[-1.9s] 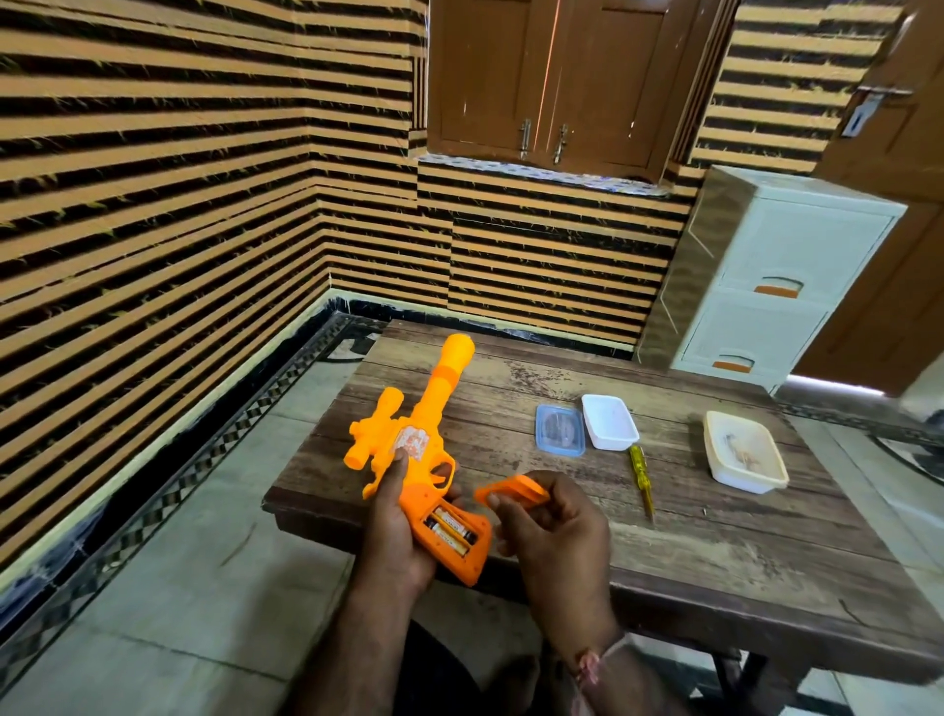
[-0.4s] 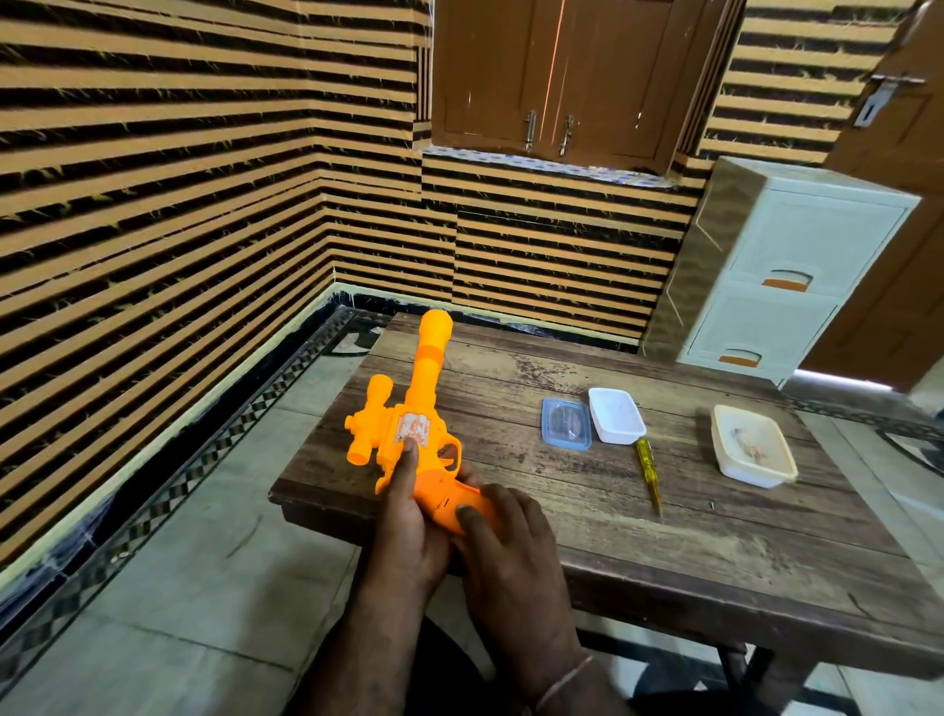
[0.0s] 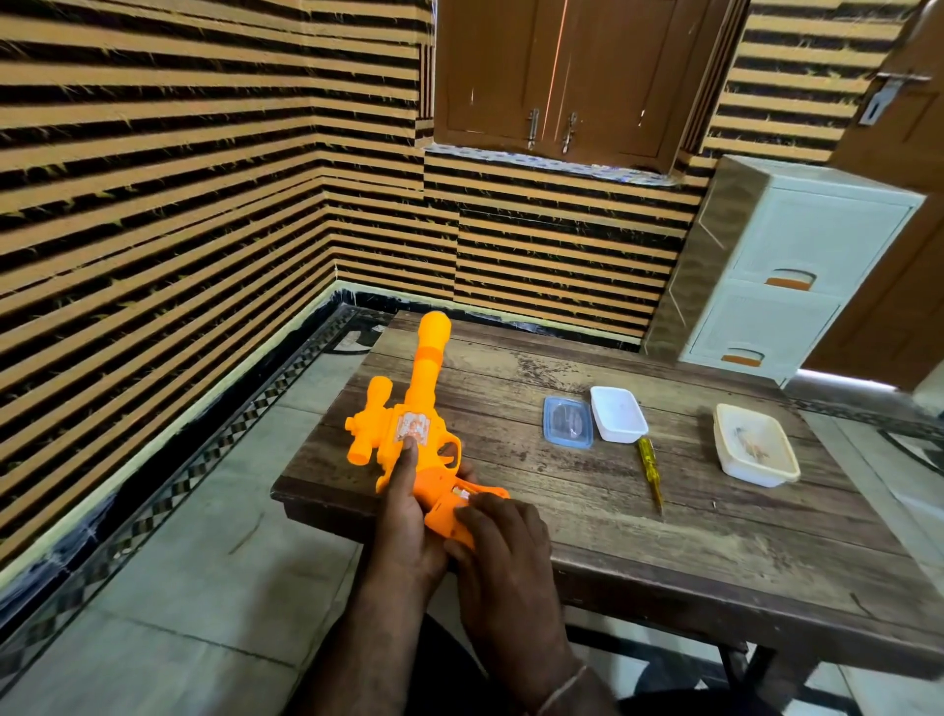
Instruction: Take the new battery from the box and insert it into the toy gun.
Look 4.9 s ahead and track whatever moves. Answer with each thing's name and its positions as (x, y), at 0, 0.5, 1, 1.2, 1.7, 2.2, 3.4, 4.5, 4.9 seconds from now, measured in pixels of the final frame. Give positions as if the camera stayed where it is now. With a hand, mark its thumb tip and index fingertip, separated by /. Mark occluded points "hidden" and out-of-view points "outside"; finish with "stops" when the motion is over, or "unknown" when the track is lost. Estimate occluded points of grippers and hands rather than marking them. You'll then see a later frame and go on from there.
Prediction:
orange toy gun: (415, 430) (411, 430) (410, 432) (411, 431) (417, 429) (421, 428) (421, 416) (466, 398) (447, 407)
orange battery cover: (450, 515) (451, 520) (453, 515) (455, 513) (457, 514) (470, 506) (475, 494) (513, 475) (497, 482)
left hand: (419, 435)/(465, 456) (417, 439)/(461, 454) (415, 439)/(457, 450) (416, 437)/(458, 449) (418, 436)/(461, 454) (425, 435)/(464, 443) (422, 421)/(446, 414) (464, 403)/(484, 400) (445, 410)/(470, 409)
right hand: (453, 536)/(456, 508) (451, 543)/(465, 524) (455, 534)/(471, 510) (457, 528)/(473, 518) (459, 531)/(468, 516) (470, 529)/(474, 506) (654, 495)/(642, 489) (721, 491)/(711, 487) (702, 484)/(713, 482)

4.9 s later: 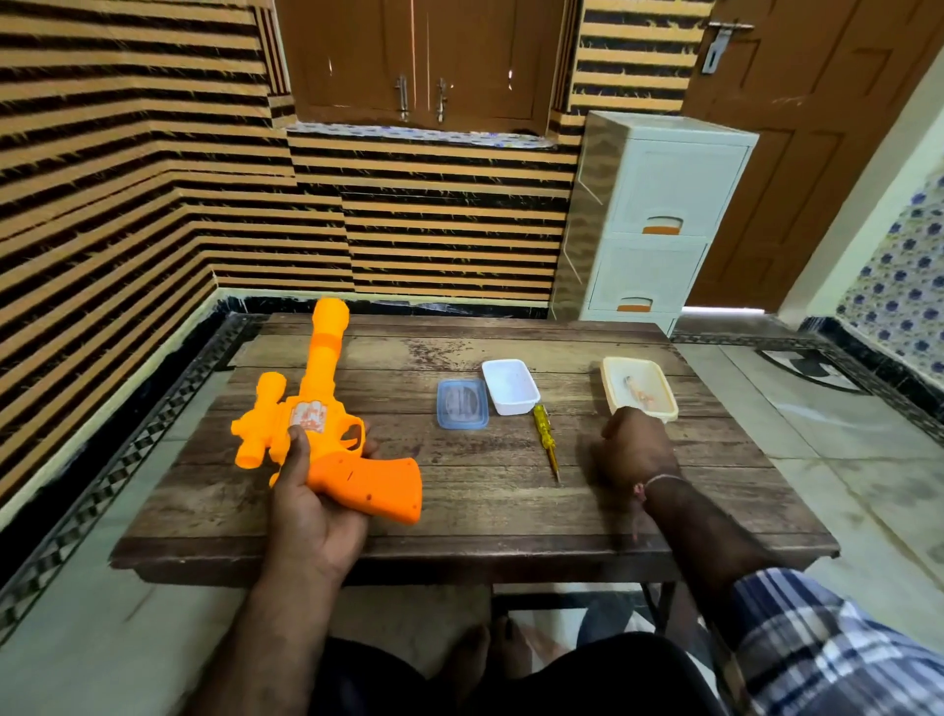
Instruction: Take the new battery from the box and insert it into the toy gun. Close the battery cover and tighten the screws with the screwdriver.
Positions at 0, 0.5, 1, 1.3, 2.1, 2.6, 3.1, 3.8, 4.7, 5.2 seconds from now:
orange toy gun: (308, 418) (308, 423) (295, 423) (288, 432) (294, 433) (293, 437) (295, 434) (296, 436) (300, 442) (303, 441)
orange battery cover: (379, 487) (384, 495) (361, 498) (352, 503) (371, 504) (370, 506) (373, 504) (379, 507) (381, 514) (382, 518)
small metal screw: hidden hidden (342, 514) (329, 525) hidden hidden hidden (348, 526) (351, 533) hidden
yellow screwdriver: (546, 437) (546, 437) (546, 437) (546, 437) (546, 437) (546, 437) (546, 437) (539, 425) (454, 426) (400, 464)
left hand: (304, 422)/(339, 414) (308, 430)/(341, 419) (292, 429)/(356, 430) (287, 439)/(348, 438) (295, 436)/(343, 440) (294, 444)/(338, 439) (290, 444)/(336, 436) (294, 444)/(328, 432) (300, 448)/(336, 436) (299, 448)/(361, 447)
right hand: (594, 440)/(605, 435) (574, 431)/(568, 425) (371, 502)/(375, 489) (358, 518)/(369, 500) (367, 534)/(368, 492) (359, 536)/(375, 482) (355, 538)/(376, 482) (548, 425)/(554, 442) (439, 455)/(438, 442) (378, 490)/(383, 476)

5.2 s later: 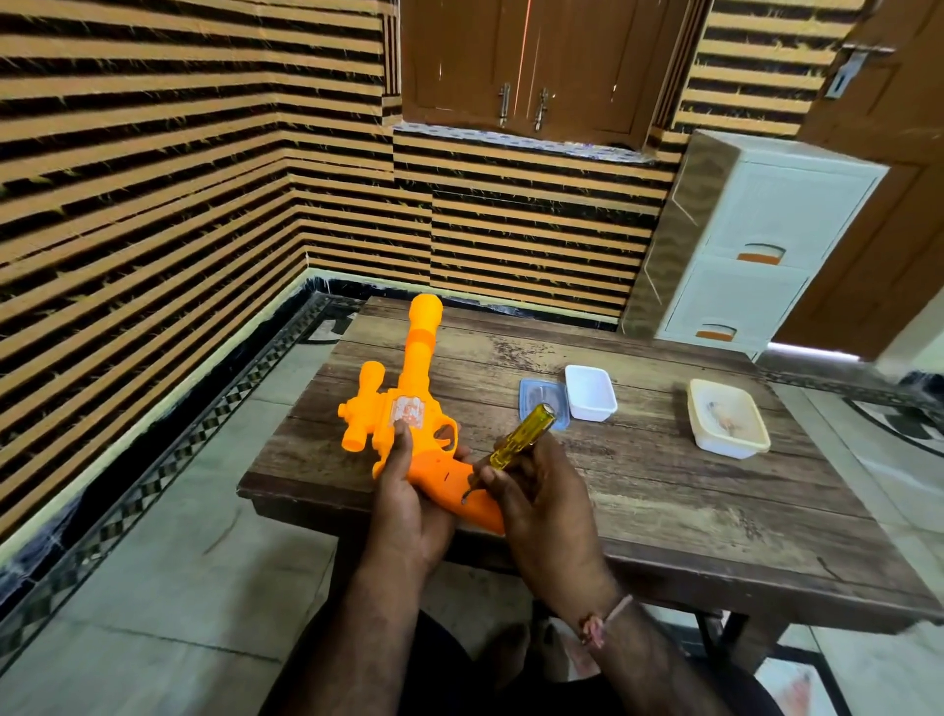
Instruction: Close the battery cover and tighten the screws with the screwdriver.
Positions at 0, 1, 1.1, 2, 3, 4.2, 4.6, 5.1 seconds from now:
yellow screwdriver: (510, 446) (485, 447) (479, 449) (485, 438) (487, 436) (486, 441) (472, 445) (468, 449)
left hand: (409, 419)/(454, 428) (413, 419)/(441, 421) (414, 416)/(444, 418) (405, 417)/(451, 424) (402, 420)/(443, 421) (405, 420)/(447, 424) (403, 414)/(431, 420) (406, 420)/(421, 420)
right hand: (485, 467)/(496, 454) (457, 477)/(489, 441) (455, 484)/(486, 406) (463, 468)/(509, 368) (460, 468)/(515, 375) (461, 461)/(506, 381) (454, 471)/(478, 386) (453, 432)/(475, 399)

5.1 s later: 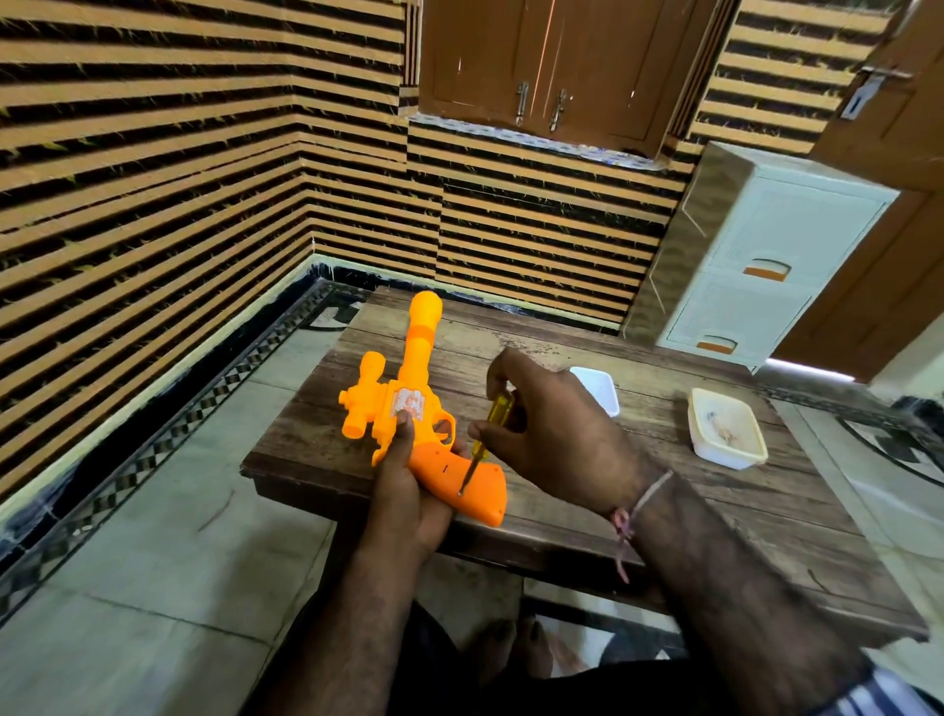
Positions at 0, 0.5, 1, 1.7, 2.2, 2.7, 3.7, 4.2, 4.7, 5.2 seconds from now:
right hand: (464, 424)/(488, 393) (457, 438)/(496, 429) (460, 442)/(481, 425) (461, 445)/(474, 417) (475, 458)/(475, 428) (468, 442)/(480, 428) (469, 453)/(462, 422) (465, 448)/(471, 426) (449, 446)/(480, 423) (463, 457)/(465, 422)

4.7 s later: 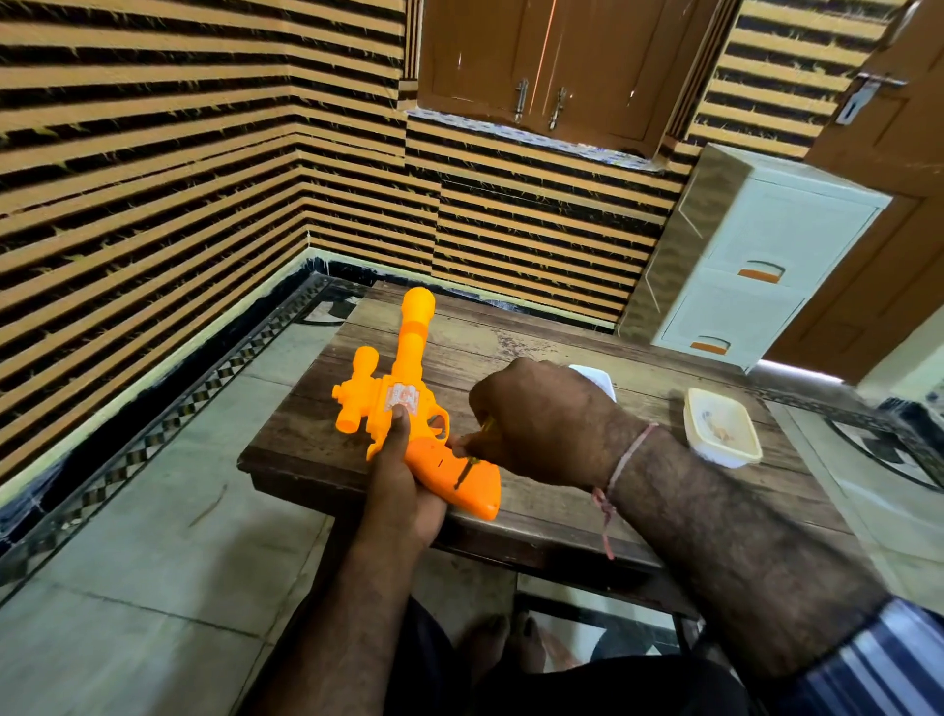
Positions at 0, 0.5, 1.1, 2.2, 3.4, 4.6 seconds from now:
orange toy gun: (403, 399) (401, 399) (402, 399) (400, 400) (394, 389) (394, 375)
orange battery cover: (465, 481) (465, 482) (466, 481) (464, 481) (460, 469) (460, 448)
yellow screwdriver: (481, 438) (480, 444) (478, 435) (483, 434) (587, 458) (636, 453)
left hand: (406, 408)/(421, 403) (404, 408)/(418, 410) (405, 409)/(421, 407) (403, 407)/(418, 403) (406, 394)/(432, 394) (398, 376)/(424, 373)
right hand: (452, 442)/(482, 419) (465, 453)/(467, 417) (455, 450)/(462, 415) (444, 436)/(485, 420) (576, 468)/(600, 483) (493, 435)/(514, 410)

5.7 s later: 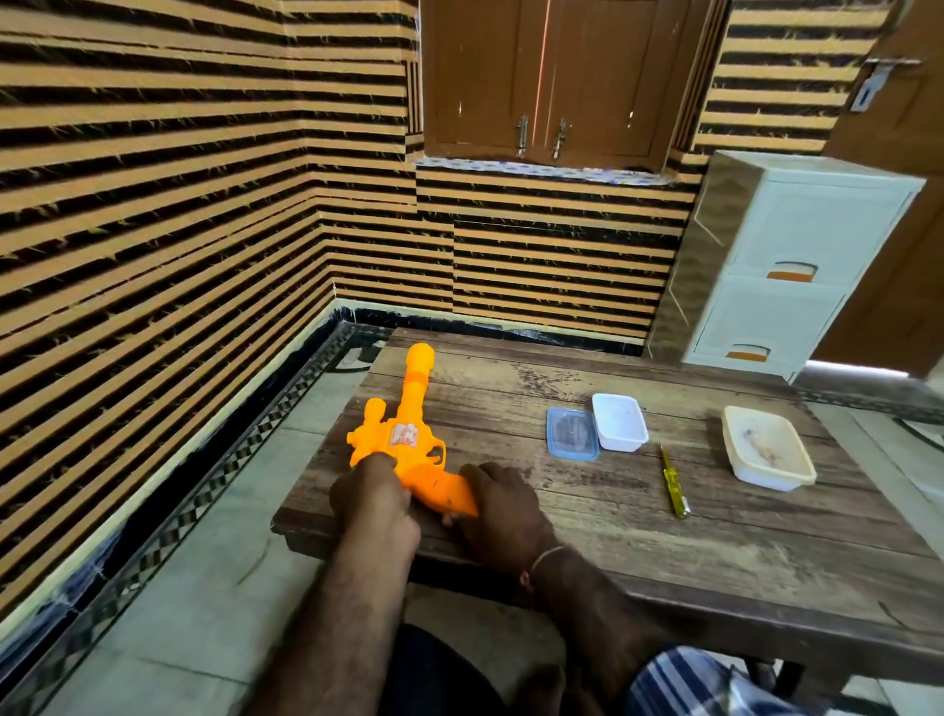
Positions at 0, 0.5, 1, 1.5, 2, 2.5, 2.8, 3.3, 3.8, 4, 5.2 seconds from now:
translucent blue lid: (572, 434) (577, 429) (580, 418) (631, 408) (618, 414) (623, 466) (615, 514) (621, 514) (616, 511) (615, 510) (684, 468)
small white plastic box: (619, 422) (619, 422) (619, 422) (621, 433) (612, 427) (616, 475) (607, 520) (609, 517) (605, 515) (604, 513) (677, 474)
left hand: (393, 458)/(392, 458) (512, 423)/(513, 409) (527, 419)/(537, 403) (599, 407)/(598, 394) (595, 416)/(581, 398) (593, 472)/(596, 429) (590, 490)/(587, 477) (585, 451)/(588, 469) (577, 440)/(577, 480) (575, 441)/(588, 480) (610, 419)/(622, 475)
right hand: (444, 515)/(460, 466) (554, 468)/(564, 444) (568, 461)/(580, 455) (651, 409)/(654, 419) (649, 426)/(649, 429) (634, 432)/(621, 433) (622, 468)/(608, 478) (623, 468)/(610, 483) (643, 439)/(604, 498) (637, 439)/(606, 492) (710, 455)/(712, 470)

